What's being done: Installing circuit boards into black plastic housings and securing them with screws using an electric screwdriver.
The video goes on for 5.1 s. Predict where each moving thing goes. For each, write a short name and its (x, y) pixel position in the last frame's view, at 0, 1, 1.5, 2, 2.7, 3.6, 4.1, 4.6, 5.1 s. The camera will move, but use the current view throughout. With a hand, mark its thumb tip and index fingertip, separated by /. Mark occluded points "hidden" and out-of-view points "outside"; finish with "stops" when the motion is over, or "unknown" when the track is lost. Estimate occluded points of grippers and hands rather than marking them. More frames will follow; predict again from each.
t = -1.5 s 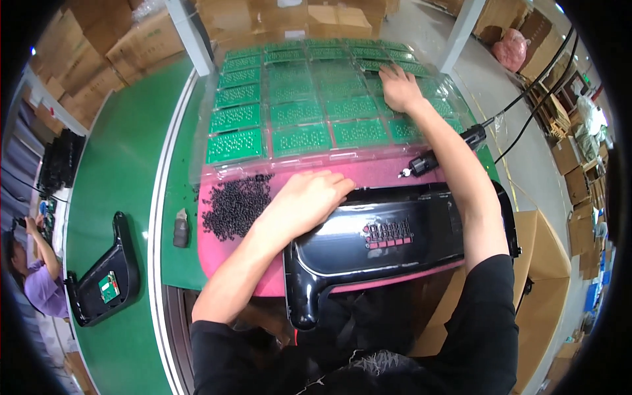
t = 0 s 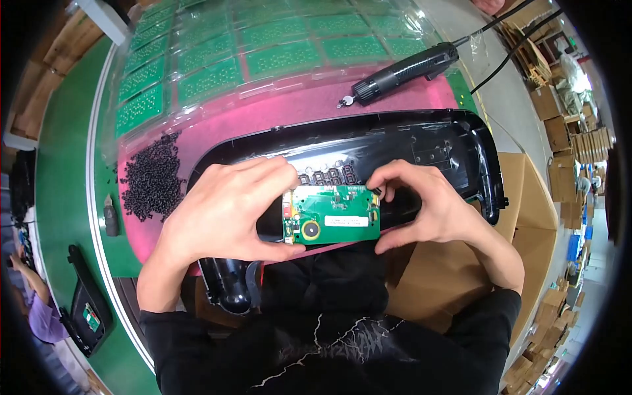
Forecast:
black plastic housing: (351, 170) (351, 170) (351, 170) (351, 170) (351, 170) (367, 197) (339, 209) stops
green circuit board: (332, 214) (331, 185) (334, 196) (324, 176) (327, 177) (326, 181) (315, 185) (318, 195) (320, 186)
black electric screwdriver: (405, 74) (405, 74) (405, 74) (405, 74) (405, 74) (460, 42) (457, 209) (451, 282) (434, 283)
left hand: (288, 247)/(283, 195) (290, 199)/(280, 199) (291, 227)/(287, 173) (288, 216)/(280, 159) (290, 217)/(284, 160) (305, 200)/(283, 147) (311, 228)/(318, 231) (301, 199)/(298, 190) (304, 212)/(295, 199)
right hand: (378, 246)/(373, 187) (384, 168)/(388, 196) (383, 214)/(374, 164) (371, 193)/(360, 144) (374, 191)/(361, 143) (444, 25)/(459, 9) (607, 196)/(555, 121) (551, 346)/(497, 233) (525, 394)/(557, 308)

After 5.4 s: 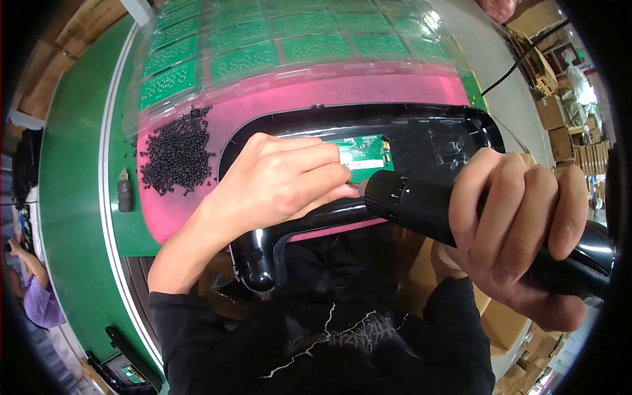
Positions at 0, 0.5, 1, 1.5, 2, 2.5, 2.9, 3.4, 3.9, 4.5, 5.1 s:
black electric screwdriver: (479, 222) (475, 212) (485, 139) (481, 124) (469, 113) (468, 186) (456, 146) (430, 107) (461, 157) (494, 155) (485, 144)
left hand: (336, 192)/(333, 173) (341, 189)/(339, 172) (331, 164)/(330, 154) (332, 180)/(328, 165) (325, 182)/(319, 169) (344, 172)/(344, 165) (319, 148)/(319, 137) (320, 141)/(301, 147) (342, 172)/(330, 157) (218, 142)/(218, 125) (214, 156)/(225, 146)
right hand: (539, 331)/(559, 239) (538, 321)/(550, 231) (556, 162)/(482, 94) (520, 125)/(453, 91) (509, 108)/(431, 74) (565, 269)/(551, 179) (544, 204)/(452, 101) (436, 121)/(364, 86) (572, 210)/(502, 122) (533, 177)/(467, 122) (514, 154)/(452, 116)

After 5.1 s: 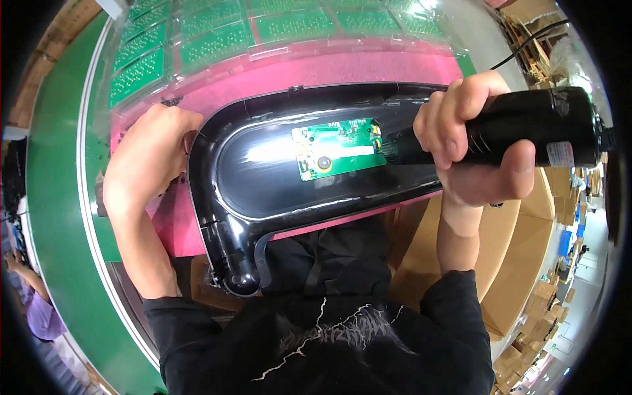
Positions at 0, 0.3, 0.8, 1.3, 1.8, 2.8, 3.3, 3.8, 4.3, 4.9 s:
black plastic housing: (346, 178) (346, 178) (346, 178) (346, 178) (346, 178) (366, 180) (160, 226) hidden hidden (51, 303)
green circuit board: (340, 149) (340, 149) (340, 149) (340, 149) (340, 149) (358, 174) hidden hidden hidden hidden
black electric screwdriver: (491, 131) (491, 123) (476, 166) (476, 192) (460, 153) (429, 50) stops
black plastic housing: hidden hidden hidden hidden hidden hidden (482, 241) (445, 231) (445, 219) (539, 212)
left hand: (184, 155)/(195, 142) (178, 145)/(190, 140) (305, 170)/(313, 155) (308, 180)/(311, 163) (272, 117)/(230, 59) (276, 129)/(267, 121) (47, 236)/(48, 229) (24, 243)/(24, 228) (28, 157)/(36, 130) (171, 177)/(179, 168)
right hand: (537, 155)/(456, 99) (528, 152)/(441, 90) (604, 225)/(566, 146) (568, 330)/(579, 224) (554, 229)/(422, 121) (557, 113)/(530, 74) (514, 196)/(527, 201) (478, 226)/(467, 239) (450, 232)/(453, 234) (561, 227)/(559, 216)

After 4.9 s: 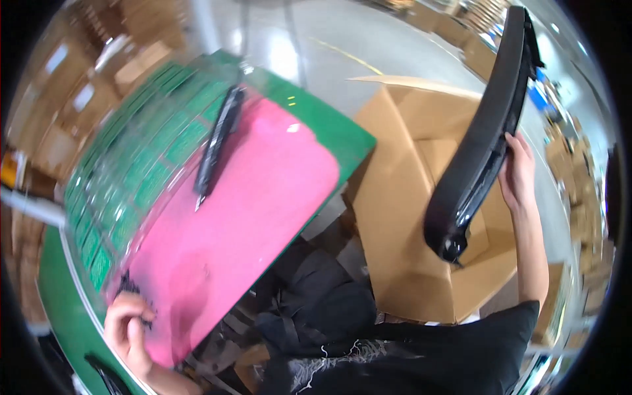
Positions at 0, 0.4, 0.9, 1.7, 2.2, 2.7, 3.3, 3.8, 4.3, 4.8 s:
black electric screwdriver: (219, 141) (219, 141) (219, 141) (219, 141) (219, 141) (219, 141) (219, 141) (219, 141) (219, 141) (264, 121)
black plastic housing: (484, 138) (282, 253) (218, 266) (220, 280) stops
green circuit board: hidden hidden (202, 81) (140, 153) (139, 276) (186, 282) (202, 264) (199, 264) (192, 278) (185, 287)
left hand: (138, 313)/(142, 308) (213, 263)/(200, 241) (187, 265)/(185, 252) (169, 254)/(146, 231) (171, 265)/(136, 235) (207, 294)/(183, 256) (220, 291)/(192, 262) (219, 294)/(190, 264) (217, 295)/(187, 264) (146, 283)/(137, 269)
right hand: (506, 137)/(498, 128) (344, 265)/(339, 246) (226, 79)/(215, 70) (171, 117)/(160, 112) (195, 209)/(182, 197) (261, 278)/(229, 228) (261, 248)/(230, 221) (261, 249)/(227, 223) (267, 250)/(228, 221) (270, 81)/(270, 79)

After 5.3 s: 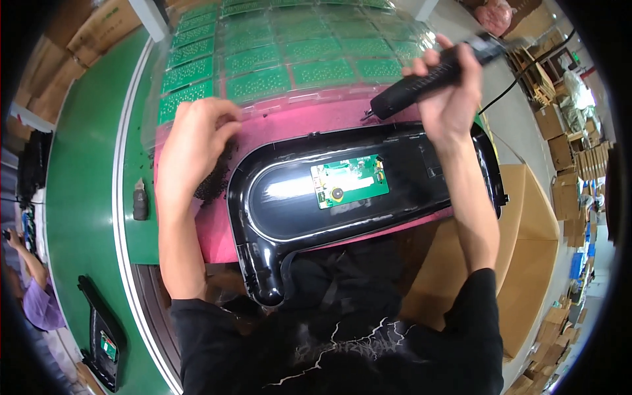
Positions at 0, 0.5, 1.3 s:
black electric screwdriver: (434, 77) (466, 164) (462, 199)
left hand: (230, 131)/(233, 122) (337, 182)/(346, 166) (341, 183)/(352, 164)
right hand: (467, 50)/(435, 40) (570, 171)/(520, 99) (561, 270)/(556, 191)

